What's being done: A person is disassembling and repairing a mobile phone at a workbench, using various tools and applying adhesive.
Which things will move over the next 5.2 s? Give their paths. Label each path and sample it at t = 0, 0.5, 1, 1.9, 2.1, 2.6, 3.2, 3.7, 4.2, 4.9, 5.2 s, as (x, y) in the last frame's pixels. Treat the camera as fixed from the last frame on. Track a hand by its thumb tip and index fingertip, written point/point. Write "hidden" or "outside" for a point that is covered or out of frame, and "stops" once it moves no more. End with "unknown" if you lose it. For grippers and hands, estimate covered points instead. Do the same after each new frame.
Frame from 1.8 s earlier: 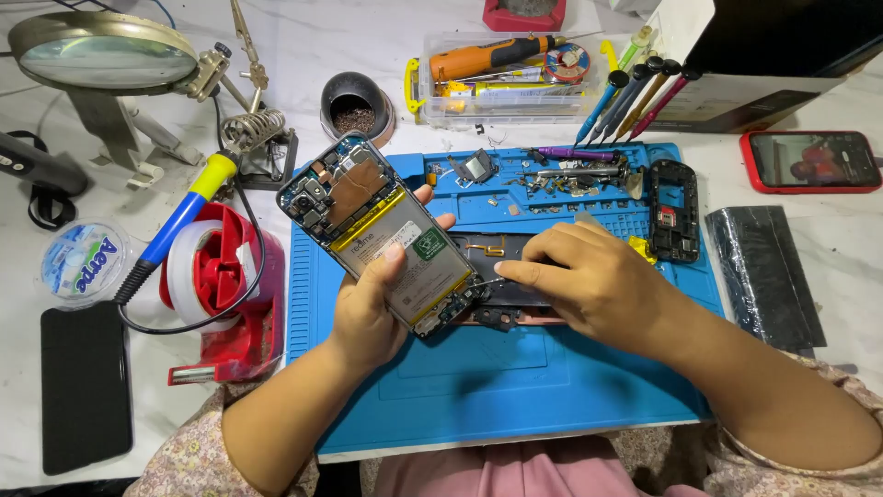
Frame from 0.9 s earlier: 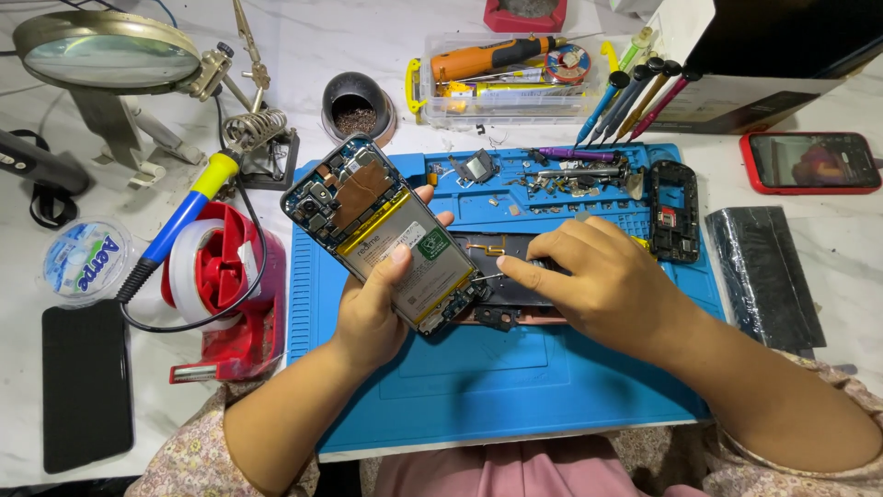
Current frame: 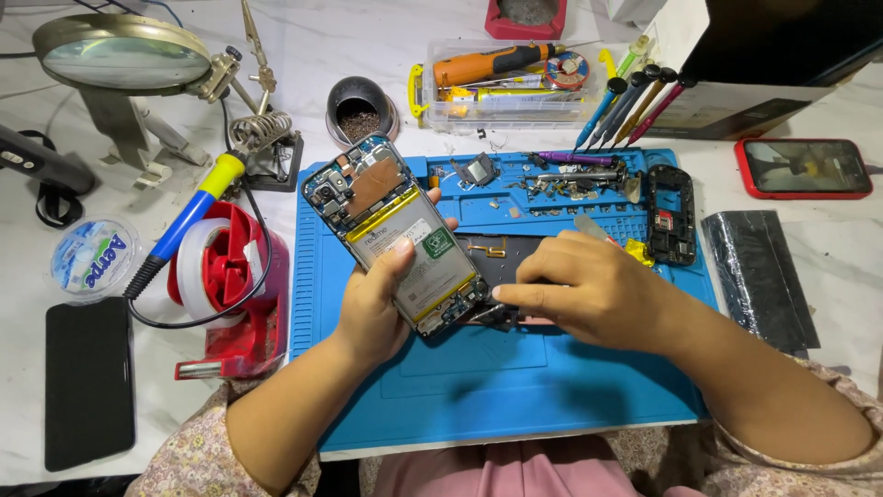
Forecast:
silver precision screwdriver: (487, 311) (454, 391) (470, 386) stops
right hand: (523, 307)/(501, 294) (470, 375)/(481, 385) (490, 360)/(488, 365) (485, 369)/(496, 367) (487, 369)/(494, 367) (486, 367)/(478, 361) (620, 243)/(874, 222) (680, 202)/outside (623, 233)/(698, 243) (585, 230)/(583, 218) (620, 168)/(674, 87)

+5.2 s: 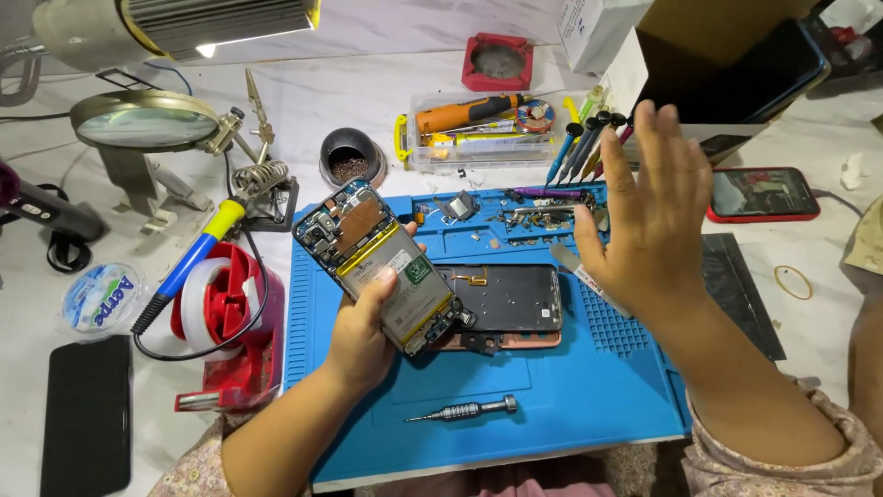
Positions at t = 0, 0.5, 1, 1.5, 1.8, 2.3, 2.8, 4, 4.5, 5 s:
orange and black rotary tool: (468, 112) (468, 112) (468, 112) (468, 112) (468, 112) (468, 112) (454, 121) (471, 83) (463, 119) (466, 117)
translucent needle-tip squeeze bottle: hidden hidden hidden hidden hidden (487, 152) (487, 152) (487, 152) (487, 152) (484, 125)
left hand: (391, 275)/(403, 229) (392, 273)/(403, 230) (393, 274)/(406, 232) (395, 276)/(408, 234) (395, 280)/(407, 239) (390, 281)/(406, 237) (381, 267)/(401, 250) (387, 270)/(407, 257) stops
right hand: (578, 201)/(609, 133) (559, 215)/(555, 169) (572, 207)/(572, 167) (574, 210)/(574, 177) (584, 199)/(588, 174) (549, 166)/(518, 147) (500, 145)/(503, 149) (491, 102)/(486, 79) (502, 140)/(497, 127) (515, 129)/(509, 117)

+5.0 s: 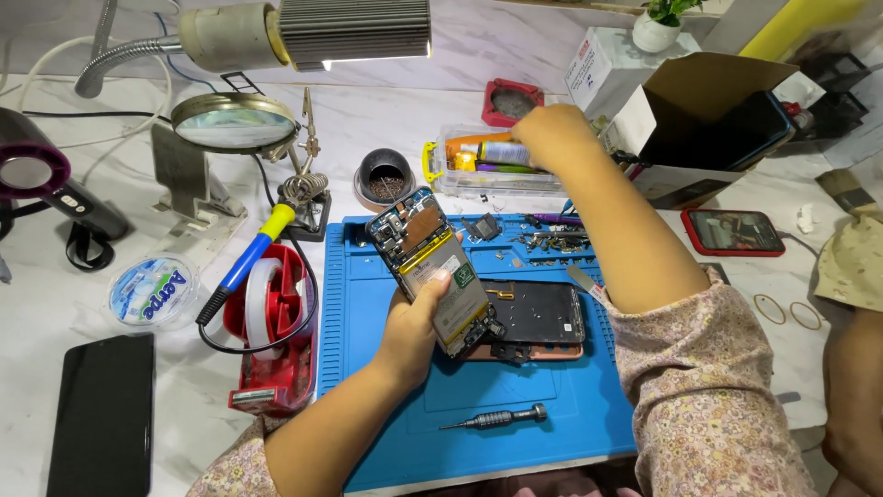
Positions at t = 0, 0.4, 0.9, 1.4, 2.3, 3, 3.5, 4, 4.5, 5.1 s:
opened phone with exposed battery: (432, 273) (416, 263) (394, 252) (374, 255) (500, 308) (513, 390) (497, 326) (454, 287) (451, 284) (447, 283)
translucent needle-tip squeeze bottle: (508, 153) hidden hidden hidden hidden hidden (565, 285) (610, 251) (618, 266) (626, 263)
left hand: (450, 263)/(459, 256) (431, 269)/(442, 247) (414, 264)/(413, 227) (389, 259)/(393, 216) (480, 302)/(514, 316) (504, 376)/(543, 389) (498, 291)/(534, 311) (436, 268)/(485, 260) (415, 258)/(480, 258) (411, 255)/(477, 255)
right hand: (537, 158)/(532, 147) (552, 135)/(541, 130) unknown

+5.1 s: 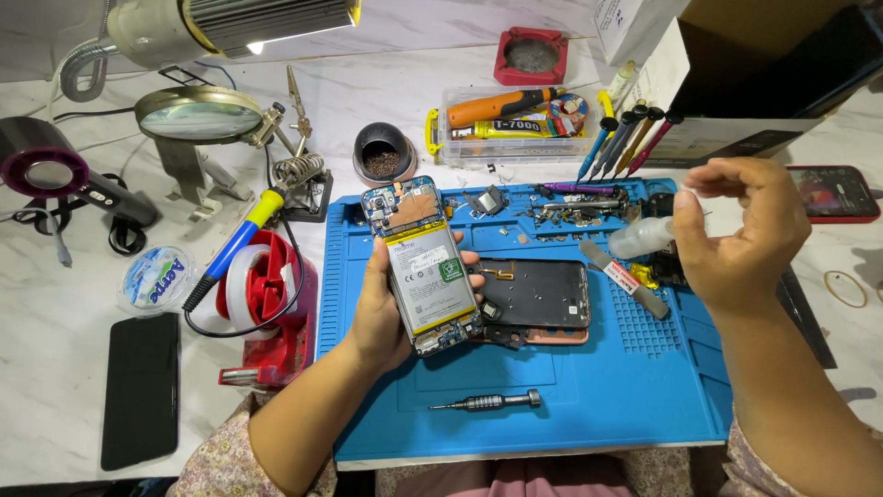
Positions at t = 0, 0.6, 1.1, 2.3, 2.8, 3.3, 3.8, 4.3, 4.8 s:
opened phone with exposed battery: (422, 266) (420, 263) (426, 258) (411, 257) (466, 294) (493, 294) (552, 297) (517, 367) (507, 390)
silver precision screwdriver: (486, 402) (486, 402) (486, 402) (486, 402) (486, 402) (486, 402) (486, 402) (479, 411) (393, 398)
black phone screen panel: (526, 294) (526, 294) (526, 294) (506, 287) (525, 278) (501, 270) stops
left hand: (380, 240)/(457, 236) (378, 240)/(452, 233) (406, 240)/(448, 244) (372, 236)/(393, 232) (430, 268)/(453, 240) (496, 397)/(484, 287) (462, 410)/(467, 376) (447, 427)/(435, 433) (326, 408)/(328, 414)
right hand: (687, 188)/(709, 169) (624, 274)/(632, 270) (539, 311)/(534, 286) (525, 335)/(506, 263) (518, 314)/(507, 245) (505, 381)/(516, 263) (550, 383)/(546, 264) (541, 434)/(497, 332) (553, 442)/(492, 356)

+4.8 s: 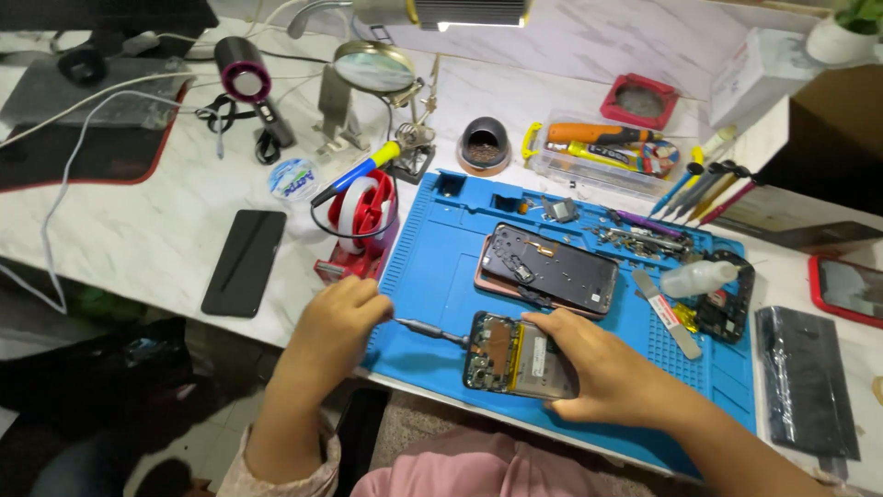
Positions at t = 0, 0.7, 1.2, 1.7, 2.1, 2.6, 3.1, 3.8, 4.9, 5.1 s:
opened phone with exposed battery: (524, 358) (511, 355) (503, 354) (507, 352) (509, 352) (519, 365) (526, 351) stops
silver precision screwdriver: (429, 330) (401, 275) (429, 268) stops
translucent needle-tip squeeze bottle: (698, 277) (698, 277) (698, 277) (698, 277) (698, 277) (698, 277) (685, 283) (665, 292) (578, 317) (578, 318)
red toothbrush: hidden hidden (232, 346) (240, 367) (376, 365) (499, 360) (693, 273) (774, 272) (744, 281) (745, 281)
left hand: (378, 315)/(380, 317) (398, 312)/(397, 315) (378, 317)/(371, 299) (311, 309)/(322, 263) (400, 355)/(324, 321) (505, 330)/(475, 256) (575, 241)/(581, 200) (559, 275)/(573, 266) (576, 336)/(587, 292) (577, 337)/(590, 295)
right hand: (552, 406)/(522, 321) (542, 397)/(514, 318) (535, 394)/(512, 317) (538, 394)/(510, 319) (536, 395)/(512, 313) (526, 392)/(509, 344) (682, 267)/(702, 253) (713, 252)/(737, 239) (670, 274)/(662, 287) (672, 275)/(663, 291)

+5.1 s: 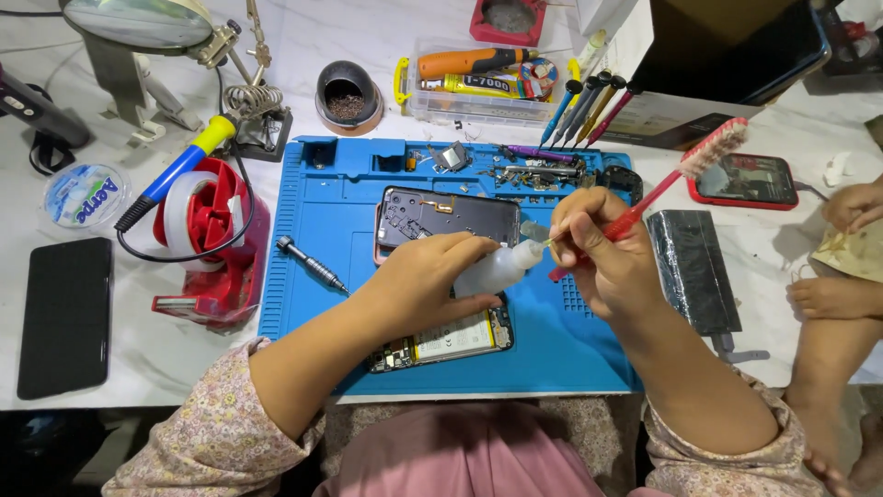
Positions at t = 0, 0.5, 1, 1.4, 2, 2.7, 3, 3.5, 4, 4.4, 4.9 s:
translucent needle-tip squeeze bottle: (494, 269) (493, 271) (492, 267) (419, 192) (417, 195) (409, 192) (407, 191) (399, 177) (371, 147) (403, 79) (403, 101)
red toothbrush: (646, 203) (641, 206) (641, 202) (538, 208) (539, 243) (541, 248) (544, 249) (548, 242) stops
left hand: (494, 298)/(498, 249) (493, 301)/(497, 249) (490, 295)/(493, 248) (419, 211)/(420, 168) (396, 188)/(416, 172) (378, 165)/(405, 166) (380, 164)/(403, 169) (388, 188)/(397, 155) (375, 161)/(371, 121) (400, 101)/(400, 60) (404, 121)/(395, 89)
right hand: (575, 211)/(570, 229) (573, 214)/(566, 234) (573, 217)/(570, 214) (544, 227)/(531, 219) (560, 248)/(533, 237) (558, 253)/(535, 243) (560, 252)/(536, 241) (567, 250)/(542, 240) (571, 248)/(546, 235) stops

